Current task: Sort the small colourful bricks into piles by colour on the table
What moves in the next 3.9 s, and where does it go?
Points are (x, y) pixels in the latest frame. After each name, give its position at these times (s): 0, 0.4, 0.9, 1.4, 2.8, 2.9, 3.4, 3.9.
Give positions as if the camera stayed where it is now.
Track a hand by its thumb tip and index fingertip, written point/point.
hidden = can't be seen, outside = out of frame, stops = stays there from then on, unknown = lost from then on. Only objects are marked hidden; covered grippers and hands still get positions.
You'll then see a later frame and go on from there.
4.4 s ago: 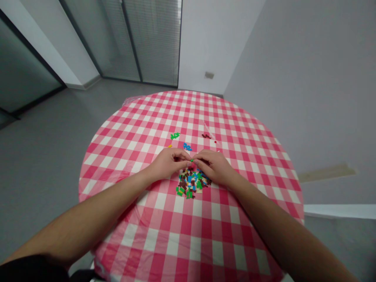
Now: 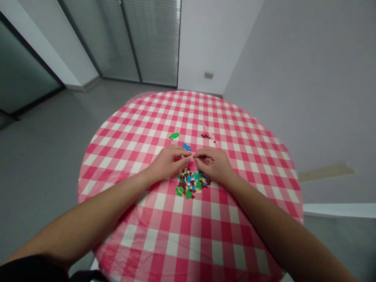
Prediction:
small dark brown brick: (194, 157) (207, 147) (206, 146) (204, 145) (205, 146) (205, 146) (203, 145) (204, 141)
right hand: (198, 158)/(193, 157) (210, 147)/(207, 147) (210, 148)/(208, 148) (207, 146)/(205, 145) (208, 145)/(207, 143) (208, 146)/(207, 145) (208, 148)/(204, 145) (210, 148)/(205, 143)

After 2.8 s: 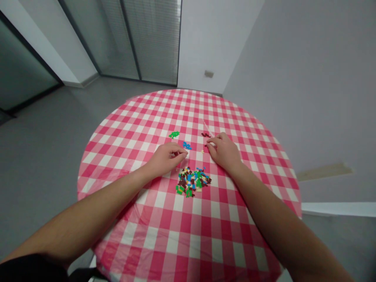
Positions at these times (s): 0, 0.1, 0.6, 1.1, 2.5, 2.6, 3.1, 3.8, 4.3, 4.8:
small dark brown brick: hidden hidden hidden hidden hidden (203, 169) (200, 161) (193, 160) stops
left hand: (186, 154)/(188, 157) (186, 154)/(188, 157) (185, 153)/(187, 157) (185, 154)/(187, 157) (184, 169)/(191, 172) (184, 169)/(190, 172) (189, 164)/(191, 168) (191, 162)/(193, 164) (189, 161)/(191, 162) (191, 159)/(192, 157)
right hand: (209, 144)/(207, 142) (209, 144)/(207, 144) (208, 147)/(204, 144) (211, 147)/(205, 142) (211, 170)/(203, 173) (209, 171)/(202, 173) (204, 163)/(200, 163) (196, 162)/(190, 159) (195, 158)/(190, 159) (193, 157)/(191, 163)

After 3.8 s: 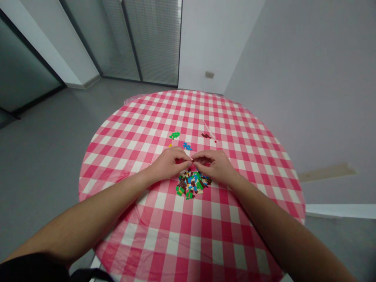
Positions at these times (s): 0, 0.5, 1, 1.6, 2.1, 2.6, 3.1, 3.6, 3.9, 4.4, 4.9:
small dark brown brick: (193, 161) (192, 159) (193, 160) (193, 158) (210, 144) (208, 146) (206, 139) stops
small blue brick: hidden hidden hidden hidden (205, 168) (205, 168) (205, 168) (205, 168) (205, 168) (202, 163) (192, 159)
left hand: (191, 163)/(193, 165) (189, 162)/(191, 163) (191, 160)/(192, 158) (191, 157)/(192, 161) (189, 154)/(187, 163) (187, 154)/(184, 164) (187, 154)/(183, 164) (187, 157)/(187, 164) (185, 155)/(184, 163) (187, 157)/(187, 163) (190, 160)/(191, 161)
right hand: (196, 163)/(190, 160) (195, 159)/(190, 160) (193, 158)/(191, 164) (193, 160)/(190, 158) (213, 143)/(211, 143) (210, 148)/(208, 148) (210, 147)/(205, 143) (206, 150)/(202, 148) (206, 167)/(201, 170) (205, 165)/(201, 167) (193, 161)/(194, 159)

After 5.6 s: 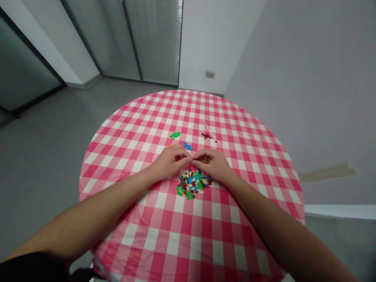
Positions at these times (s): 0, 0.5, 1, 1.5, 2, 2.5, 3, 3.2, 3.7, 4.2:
small blue brick: (193, 161) (192, 158) (194, 158) (192, 154) (193, 150) stops
small blue brick: hidden hidden hidden hidden hidden hidden hidden (198, 169) (198, 159) (194, 158)
right hand: (192, 162)/(192, 161) (195, 160)/(192, 160) (197, 159)/(194, 161) (195, 157)/(191, 156) (197, 155)/(193, 152) (202, 168)/(196, 171) (200, 170)/(194, 172) (201, 170)/(196, 173) (199, 159)/(197, 161) (193, 156)/(192, 160)

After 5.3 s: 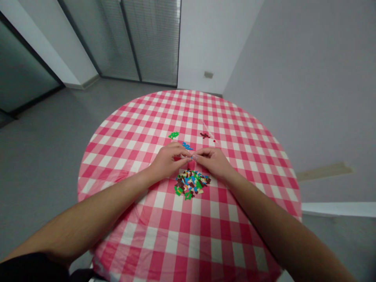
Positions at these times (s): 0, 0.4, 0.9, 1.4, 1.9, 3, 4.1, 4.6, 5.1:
small blue brick: (193, 157) (192, 158) (191, 159) (193, 159) (187, 152) hidden hidden hidden hidden
small dark brown brick: hidden hidden hidden hidden hidden (187, 168) (190, 158) (189, 158) (210, 143)
left hand: (190, 158)/(192, 157) (192, 159)/(190, 159) (186, 153)/(187, 154) (185, 153)/(186, 154) (184, 151)/(184, 153) (179, 165)/(185, 169) (189, 159)/(189, 161) (188, 161)/(190, 163) (187, 159)/(190, 160)
right hand: (192, 157)/(189, 159) (191, 158)/(189, 161) (192, 159)/(190, 161) (195, 160)/(194, 161) (193, 159)/(189, 155) (191, 170)/(186, 172) (192, 159)/(189, 158) (193, 158)/(188, 158) (212, 143)/(210, 144)

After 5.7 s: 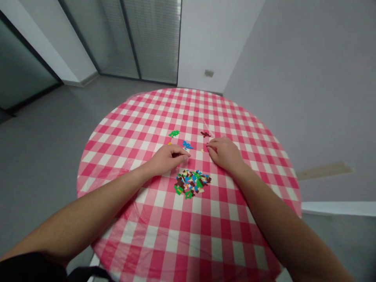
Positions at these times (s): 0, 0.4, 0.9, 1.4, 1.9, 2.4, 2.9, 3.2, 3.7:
small blue brick: hidden hidden hidden hidden (196, 170) (196, 159) (192, 161) stops
left hand: (187, 157)/(191, 159) (186, 157)/(190, 158) (182, 166)/(190, 168) (181, 165)/(189, 169) (181, 165)/(189, 170) (186, 163)/(191, 166) (190, 161)/(193, 160) (190, 159)/(192, 160) (190, 157)/(190, 160)
right hand: (208, 147)/(206, 148) (209, 144)/(204, 141) (202, 161)/(197, 163) (201, 171)/(194, 173) (200, 172)/(194, 174) (198, 161)/(194, 159) (193, 163)/(193, 149) (192, 161)/(193, 149) (192, 160)/(190, 160)

